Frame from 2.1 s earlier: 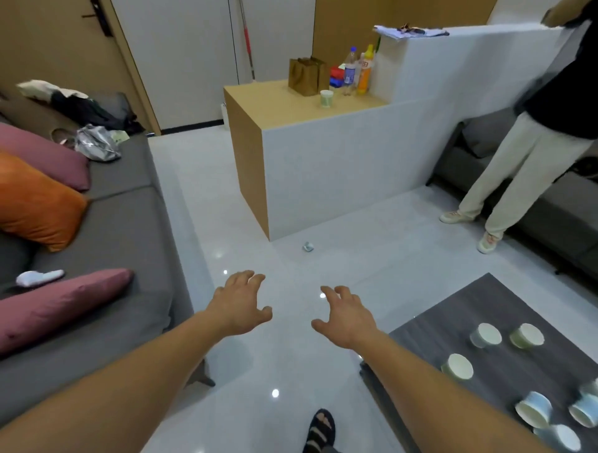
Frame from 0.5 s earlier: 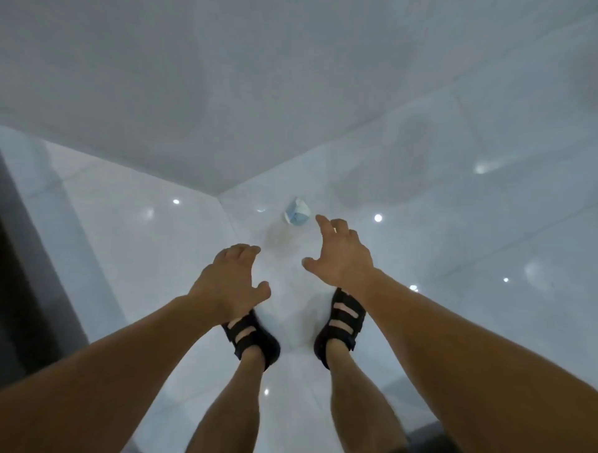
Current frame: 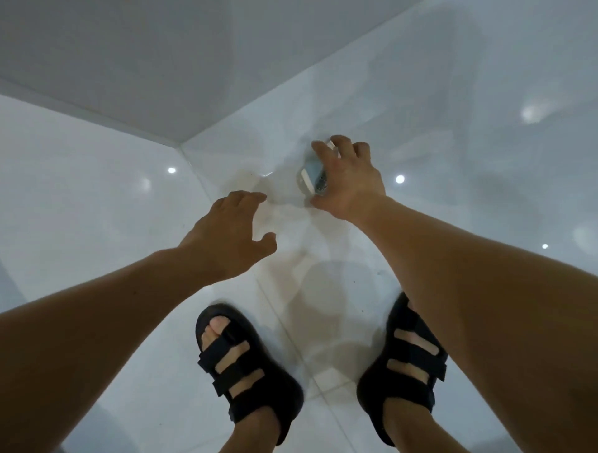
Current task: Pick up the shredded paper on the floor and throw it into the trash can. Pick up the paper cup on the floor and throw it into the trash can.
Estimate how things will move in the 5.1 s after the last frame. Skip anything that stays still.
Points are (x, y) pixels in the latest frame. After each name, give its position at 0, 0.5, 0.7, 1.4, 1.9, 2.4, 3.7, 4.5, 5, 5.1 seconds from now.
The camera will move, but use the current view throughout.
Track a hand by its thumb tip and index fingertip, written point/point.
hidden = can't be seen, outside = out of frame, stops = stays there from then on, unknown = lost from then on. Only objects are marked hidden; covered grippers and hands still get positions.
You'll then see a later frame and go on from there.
crumpled blue and white paper: (315, 174) (304, 233) hidden hidden hidden hidden hidden hidden hidden hidden
left hand: (276, 232)/(263, 188) (299, 217)/(263, 161) unknown
right hand: (312, 202)/(317, 143) (274, 308)/(313, 144) unknown

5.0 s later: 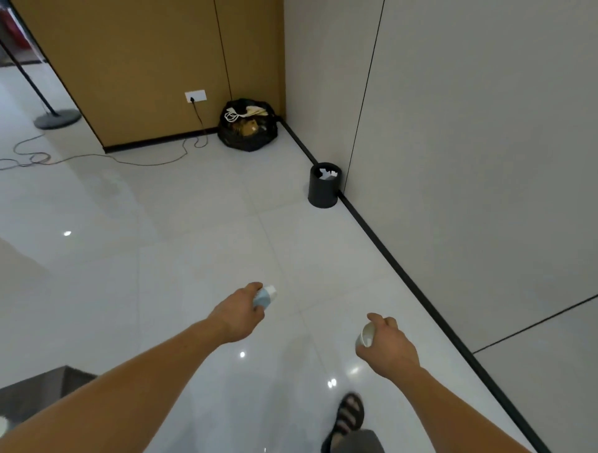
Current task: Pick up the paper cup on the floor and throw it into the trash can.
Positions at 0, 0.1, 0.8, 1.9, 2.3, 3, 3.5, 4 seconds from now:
crumpled blue and white paper: (264, 297) (285, 266) (321, 144) (323, 115) (322, 149) (322, 172) (317, 146) hidden
green paper cup: (367, 335) (372, 302) (358, 163) (338, 123) (326, 156) (326, 178) (321, 147) hidden
left hand: (261, 303)/(259, 282) (281, 273)/(277, 256) (320, 151)/(315, 145) (323, 118)/(320, 118) (322, 150)/(320, 150) (321, 176)/(321, 173) (310, 137)/(306, 134) (293, 111)/(282, 108)
right hand: (357, 344)/(368, 313) (364, 309)/(375, 282) (355, 167)/(358, 154) (334, 124)/(336, 118) (323, 156)/(326, 151) (323, 180)/(328, 173) (323, 145)/(326, 140) (302, 113)/(299, 110)

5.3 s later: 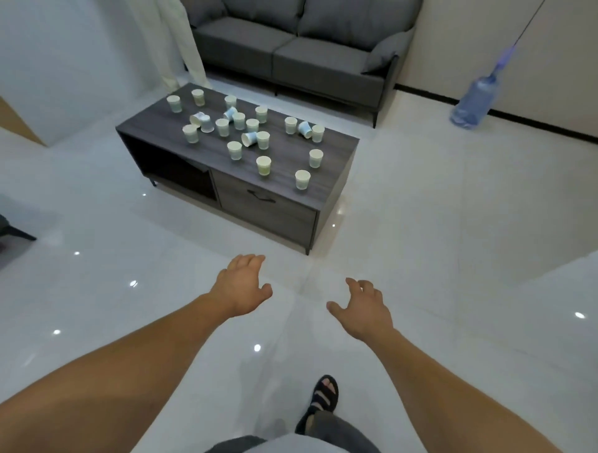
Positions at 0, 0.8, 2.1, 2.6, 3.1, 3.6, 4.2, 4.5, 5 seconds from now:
blue and white paper cup: (302, 179) (302, 179) (257, 181) (215, 187) (197, 177) (258, 245) outside outside outside
green paper cup: (263, 165) (263, 165) (263, 165) (254, 173) (212, 157) (238, 199) (386, 385) outside outside
left hand: (270, 282)/(261, 252) (272, 171)/(264, 155) (265, 173)/(250, 166) (222, 180)/(203, 178) (209, 174)/(174, 173) (266, 238)/(239, 265) (465, 441)/outside outside outside
right hand: (330, 300)/(350, 276) (309, 179)/(321, 170) (256, 156)/(258, 152) (254, 172)/(252, 169) (218, 163)/(199, 162) (241, 210)/(212, 219) (366, 396)/(343, 447) outside outside

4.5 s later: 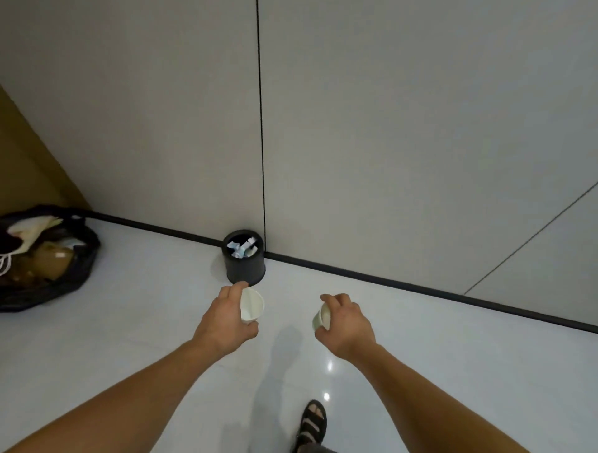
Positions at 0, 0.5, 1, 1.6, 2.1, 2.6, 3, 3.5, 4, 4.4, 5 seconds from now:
blue and white paper cup: (250, 305) (225, 233) (218, 200) (237, 233) (239, 243) (235, 242) (235, 242) (235, 242) hidden hidden hidden
green paper cup: (322, 318) (275, 226) (242, 191) (241, 225) (242, 233) (240, 231) (240, 231) (240, 231) hidden hidden hidden
left hand: (259, 323)/(245, 283) (233, 246)/(218, 221) (224, 214)/(216, 195) (240, 244)/(235, 230) (242, 250)/(240, 240) (245, 253)/(239, 243) (241, 251)/(235, 244) (235, 224)/(230, 217) (250, 193)/(255, 184) (304, 232)/(323, 219) outside
right hand: (317, 325)/(323, 292) (275, 247)/(277, 228) (246, 220)/(251, 206) (244, 244)/(248, 235) (246, 255)/(250, 242) (244, 253)/(248, 242) (244, 255)/(249, 242) (251, 231)/(262, 225) (269, 205)/(288, 204) (317, 299)/(347, 313) outside

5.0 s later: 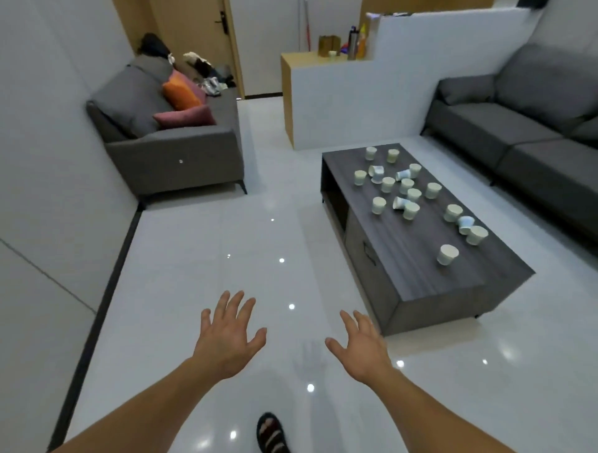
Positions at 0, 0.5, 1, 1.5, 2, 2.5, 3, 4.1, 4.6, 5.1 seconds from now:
blue and white paper cup: (448, 254) (448, 254) (448, 254) (448, 253) (430, 227) (433, 217) (425, 217) (326, 360) outside outside
blue and white paper cup: (477, 234) (477, 234) (477, 234) (477, 234) (477, 234) (477, 232) (459, 249) (340, 300) (226, 359) outside
left hand: (263, 326)/(252, 296) (363, 222)/(357, 206) (430, 206)/(422, 195) (432, 233)/(429, 222) (429, 224)/(430, 213) (435, 217)/(436, 205) (434, 220)/(422, 206) (344, 355)/(302, 359) (237, 444)/outside outside
right hand: (328, 335)/(345, 307) (399, 254)/(416, 244) (452, 234)/(465, 225) (445, 254)/(451, 240) (428, 217)/(439, 218) (468, 222)/(486, 217) (458, 238)/(464, 234) (353, 305)/(324, 290) (239, 363)/(196, 358) outside

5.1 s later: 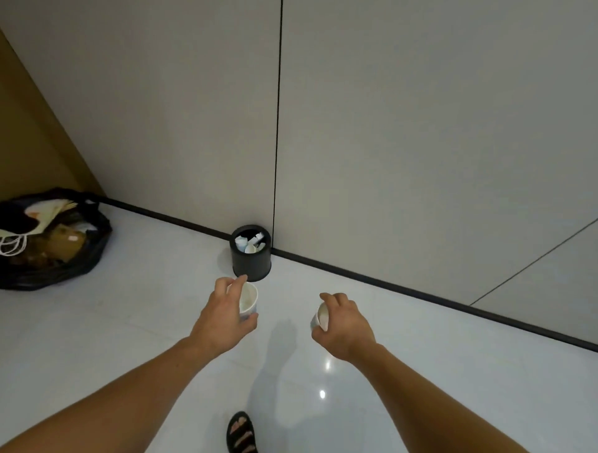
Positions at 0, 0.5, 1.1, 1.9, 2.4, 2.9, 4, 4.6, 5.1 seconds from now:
blue and white paper cup: (246, 299) (230, 209) (227, 176) (245, 235) (242, 242) (242, 242) hidden hidden hidden
blue and white paper cup: (321, 317) (282, 229) (258, 200) (250, 244) (252, 242) (252, 242) hidden hidden hidden
left hand: (257, 313)/(242, 275) (240, 222)/(227, 200) (232, 187)/(226, 171) (245, 244)/(249, 233) (247, 250)/(249, 239) (244, 249)/(246, 239) (256, 181)/(263, 174) (308, 252)/(334, 244) outside
right hand: (313, 325)/(322, 291) (275, 234)/(280, 214) (252, 202)/(260, 192) (246, 248)/(254, 240) (248, 248)/(259, 239) (248, 249)/(259, 240) (271, 191)/(294, 190) (300, 301)/(336, 323) outside

